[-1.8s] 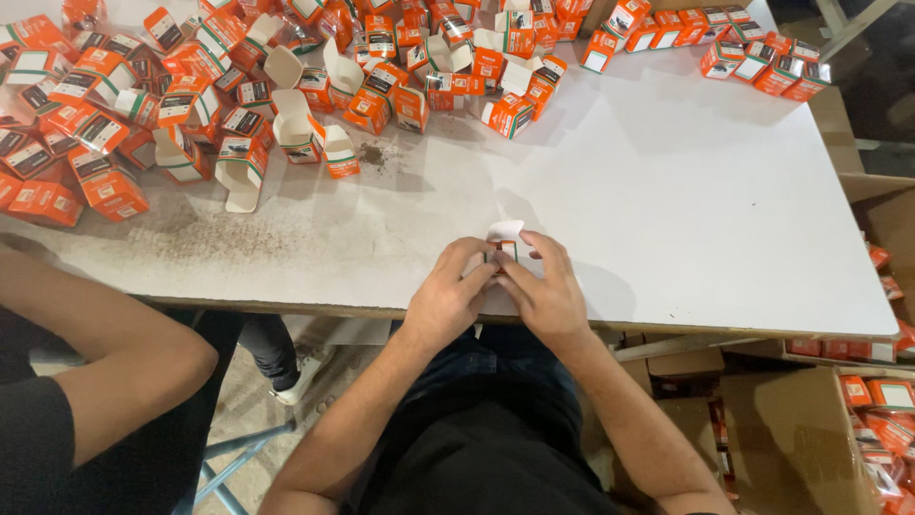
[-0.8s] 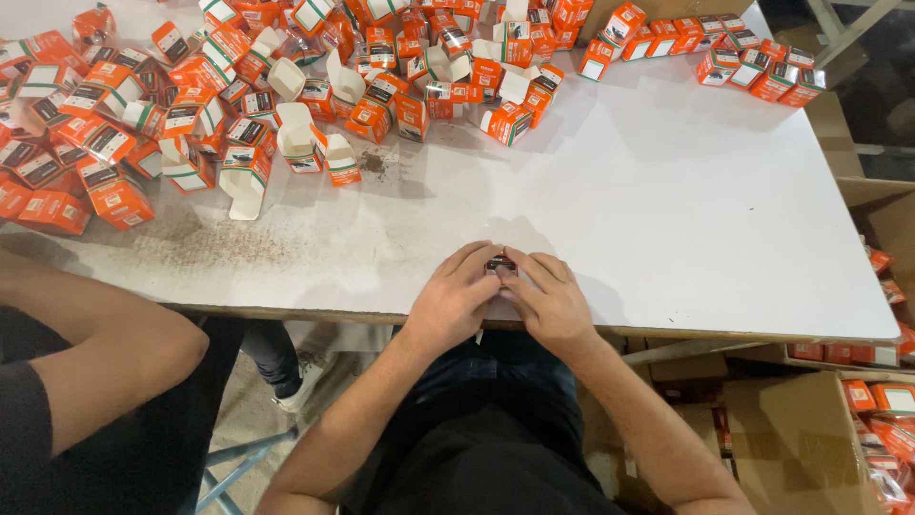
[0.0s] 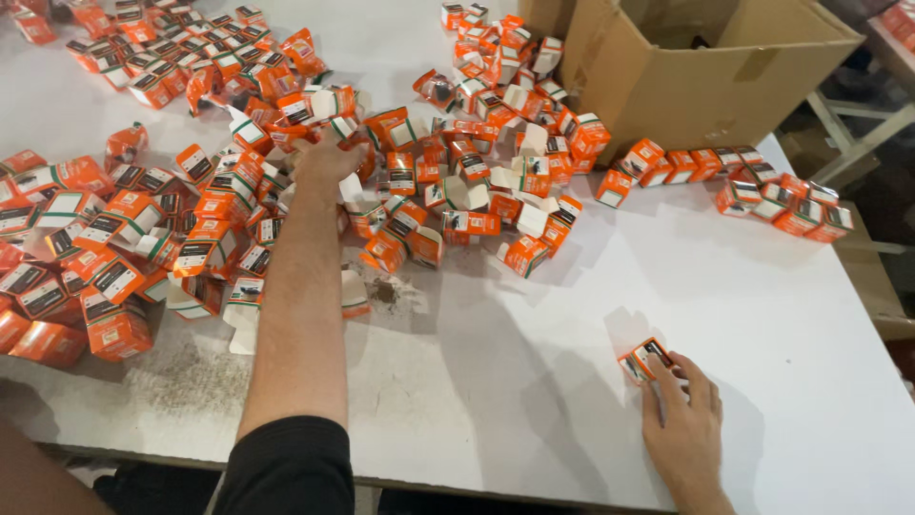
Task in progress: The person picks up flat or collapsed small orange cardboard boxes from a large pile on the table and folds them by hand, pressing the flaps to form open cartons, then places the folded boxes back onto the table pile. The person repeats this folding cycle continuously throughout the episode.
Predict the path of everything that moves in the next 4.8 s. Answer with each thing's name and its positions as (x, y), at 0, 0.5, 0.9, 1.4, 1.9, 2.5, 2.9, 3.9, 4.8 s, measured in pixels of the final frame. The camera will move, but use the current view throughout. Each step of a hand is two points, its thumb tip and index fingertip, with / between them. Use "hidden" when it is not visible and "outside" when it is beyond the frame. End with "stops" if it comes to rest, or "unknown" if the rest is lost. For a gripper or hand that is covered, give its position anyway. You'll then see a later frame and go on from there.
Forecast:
small orange carton: (645, 362) (637, 313) (637, 313) (640, 307) stops
small orange carton: (525, 256) (525, 256) (525, 256) (525, 256) (525, 256) (564, 264) (470, 409) (501, 474) (502, 494)
orange plastic parts packet: hidden hidden hidden hidden (531, 392) (521, 383) (515, 385) (550, 442) (591, 434)
orange plastic parts packet: hidden (348, 95) (392, 102) (406, 52) (519, 334) (490, 304) stops
left hand: (377, 146)/(328, 124) (365, 102)/(334, 78) (407, 95)/(389, 89) (416, 49)/(409, 43) (507, 404)/(520, 361) (514, 428)/(492, 366) (479, 425)/(468, 406) (519, 471)/(496, 427) (519, 453)/(513, 408)
right hand: (645, 387)/(652, 358) (642, 344)/(647, 313) (640, 341)/(648, 310) (643, 335)/(653, 304) (533, 288)/(534, 255) (564, 271)/(577, 259) (510, 394)/(520, 363) (528, 428)/(551, 405) (565, 443)/(615, 396)

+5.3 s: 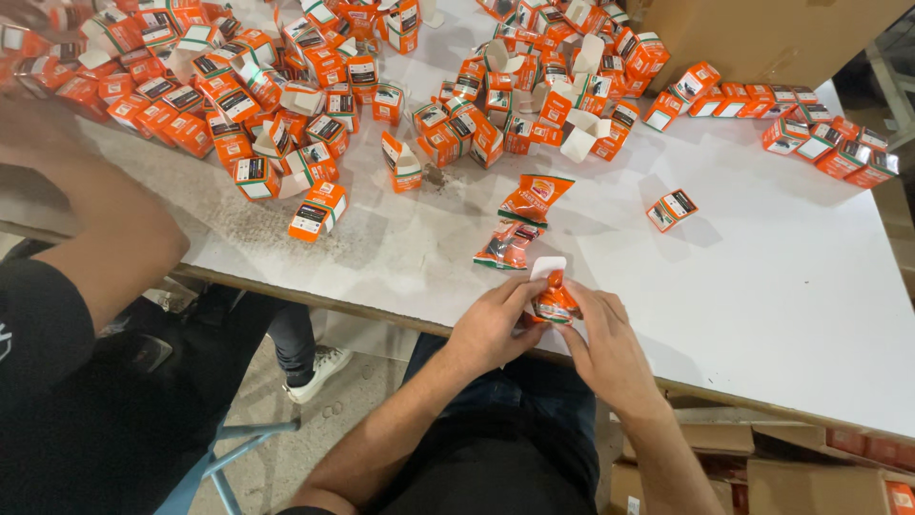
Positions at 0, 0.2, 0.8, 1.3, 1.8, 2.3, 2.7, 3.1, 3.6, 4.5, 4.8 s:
small orange carton: (545, 298) (544, 307) (556, 299) (568, 303) (576, 315) (583, 307) (781, 240) stops
small orange carton: (486, 143) (486, 143) (486, 143) (486, 143) (486, 143) (486, 143) (486, 143) (490, 146) (525, 267) (539, 287) (539, 294)
orange plastic parts packet: (508, 245) (508, 245) (508, 245) (508, 245) (508, 245) (508, 245) (530, 255) (537, 288) (581, 295) (570, 317) (557, 284)
left hand: (543, 327)/(544, 284) (543, 333)/(546, 293) (537, 329)/(535, 301) (529, 332)/(534, 311) (532, 338)/(535, 299) (532, 340)/(538, 329) (507, 285)/(526, 249) (491, 166)/(493, 130) (497, 270)/(508, 259) (530, 307)/(533, 266) (536, 320)/(543, 265)
right hand: (558, 327)/(566, 281) (554, 317)/(554, 303) (553, 315)/(552, 292) (551, 327)/(555, 299) (540, 346)/(548, 317) (551, 342)/(548, 316) (596, 298)/(613, 270) (534, 294)/(537, 280) (561, 296)/(577, 272) (565, 331)/(582, 291) (559, 320)/(555, 291)

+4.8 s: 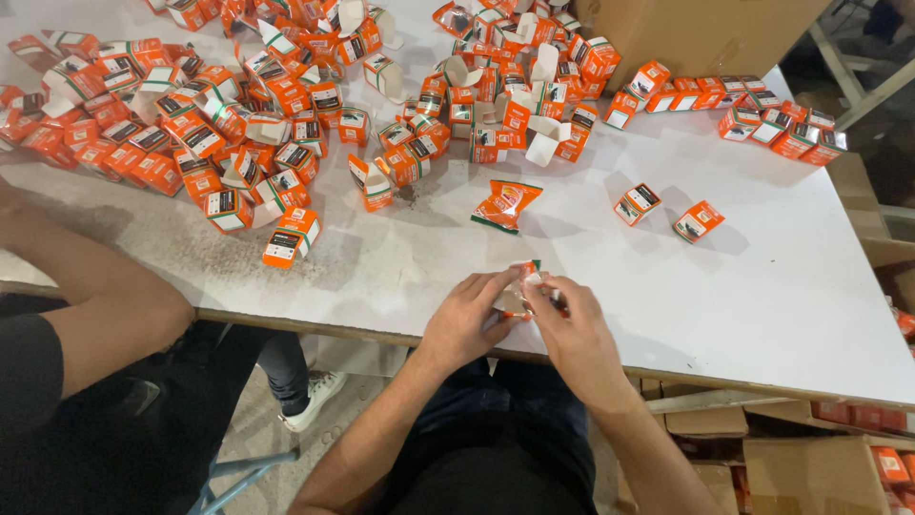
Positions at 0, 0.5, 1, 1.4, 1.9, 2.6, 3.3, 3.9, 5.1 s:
small orange carton: (698, 222) (698, 222) (698, 222) (698, 222) (698, 222) (698, 222) (698, 222) (716, 218) hidden
small orange carton: (515, 298) (515, 303) (518, 294) (519, 295) (521, 295) (518, 297) (522, 305) (623, 224) hidden
orange plastic parts packet: (530, 286) (516, 302) (513, 308) hidden hidden hidden hidden hidden hidden
left hand: (515, 323)/(516, 269) (517, 322)/(518, 279) (520, 322)/(516, 287) (512, 317)/(507, 287) (516, 319)/(519, 287) (518, 319)/(514, 301) (513, 328)/(514, 299) (518, 326)/(517, 298) (491, 302)/(485, 277)
right hand: (538, 321)/(530, 293) (525, 298)/(530, 284) (518, 311)/(524, 287) (525, 307)/(520, 285) (528, 306)/(524, 285) (528, 312)/(521, 295) (523, 316)/(522, 299) (605, 231)/(622, 204) (489, 227)/(495, 185)

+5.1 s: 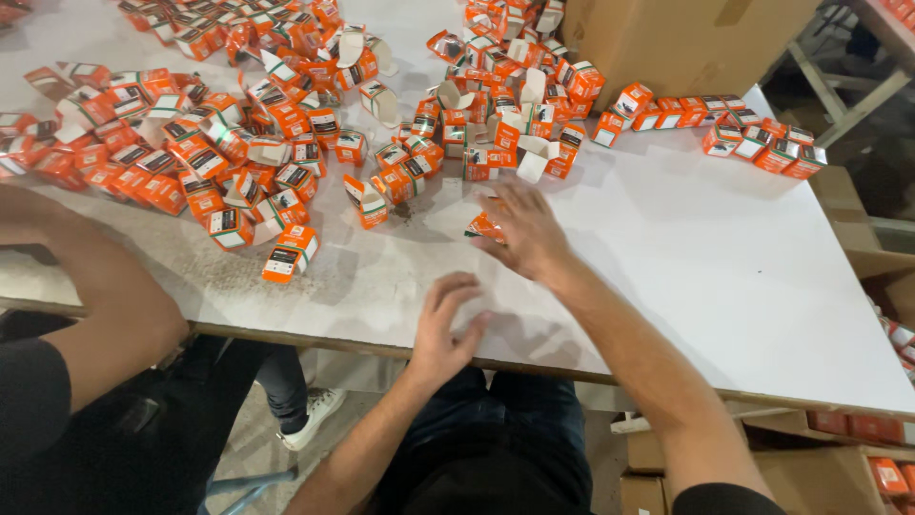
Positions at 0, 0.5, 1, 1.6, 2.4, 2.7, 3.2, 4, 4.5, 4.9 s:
small orange carton: (367, 203) (367, 189) (459, 279) (518, 327) (516, 307) (513, 310) (503, 294) (508, 313) (517, 304) (517, 308)
orange plastic parts packet: (486, 226) (537, 279) (527, 322) (556, 331) (543, 327) (567, 344) (520, 310) stops
left hand: (484, 315)/(477, 290) (385, 207)/(382, 176) (463, 303)/(458, 278) (505, 358)/(515, 328) (513, 333)/(513, 296) (516, 333)/(514, 295) (509, 335)/(504, 275) (511, 337)/(510, 297) (507, 330)/(507, 298) (509, 333)/(509, 314)
right hand: (482, 242)/(487, 201) (536, 286)/(529, 272) (507, 325)/(526, 285) (534, 315)/(545, 305) (526, 328)/(544, 299) (554, 345)/(564, 320) (518, 301)/(527, 298) (519, 308)/(516, 301) (518, 322)/(518, 301) (526, 329)/(523, 303)

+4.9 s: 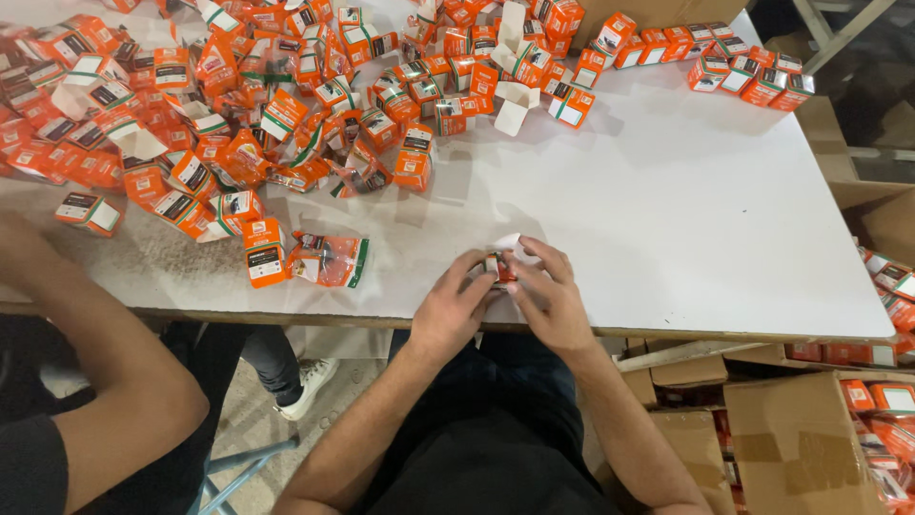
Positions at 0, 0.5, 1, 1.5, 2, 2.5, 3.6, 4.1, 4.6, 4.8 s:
small orange carton: (502, 266) (503, 274) (501, 276) (629, 298) hidden hidden hidden hidden hidden hidden
small orange carton: (413, 154) (413, 154) (413, 154) (442, 223) (496, 264) (518, 283) (355, 264) (466, 261) (495, 289) (493, 279)
orange plastic parts packet: hidden hidden (369, 176) (369, 176) (369, 176) (369, 176) (367, 168) (522, 273) (533, 272) (530, 268)
left hand: (495, 292)/(494, 273) (494, 293)/(484, 266) (499, 298)/(498, 274) (436, 242)/(458, 205) (500, 283)/(490, 233) (512, 306)/(516, 248) (390, 275)/(349, 242) (482, 288)/(457, 246) (464, 296)/(468, 283) (484, 314)/(470, 294)
right hand: (513, 286)/(508, 260) (509, 294)/(501, 268) (508, 288)/(502, 270) (630, 309)/(636, 288) (662, 237)/(669, 221) (530, 280)/(529, 268) (356, 211)/(353, 182) (516, 257)/(509, 247) (517, 267)/(524, 253) (517, 255)/(521, 247)

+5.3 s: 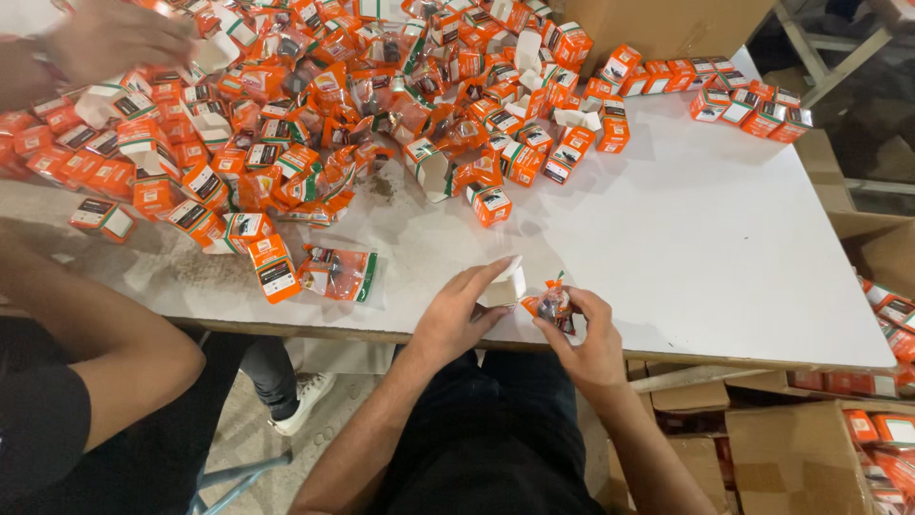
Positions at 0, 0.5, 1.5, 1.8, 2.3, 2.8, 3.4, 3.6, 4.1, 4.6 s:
small orange carton: (500, 288) (501, 277) (500, 281) (506, 281) (501, 286) (506, 293) (522, 296) (648, 249) (728, 220) (728, 220)
orange plastic parts packet: (552, 305) (521, 284) (502, 282) (509, 284) (502, 288) hidden hidden hidden hidden hidden
orange plastic parts packet: (337, 273) (337, 273) (337, 273) (337, 273) (337, 273) (337, 273) (337, 273) (337, 273) (326, 284) (373, 290)
left hand: (504, 316)/(505, 259) (504, 310)/(501, 272) (499, 313)/(497, 283) (502, 316)/(508, 287) (496, 314)/(496, 294) (496, 314)/(481, 289) (463, 318)/(478, 293) (286, 295)/(293, 251) (256, 274)/(254, 256) (248, 269)/(242, 264)
right hand: (538, 318)/(569, 282) (522, 300)/(519, 274) (509, 292)/(509, 283) (528, 291)/(532, 268) (512, 299)/(506, 280) (509, 306)/(507, 285) (533, 313)/(525, 293) (630, 255)/(635, 236) (333, 305)/(319, 264) (361, 360)/(358, 320)

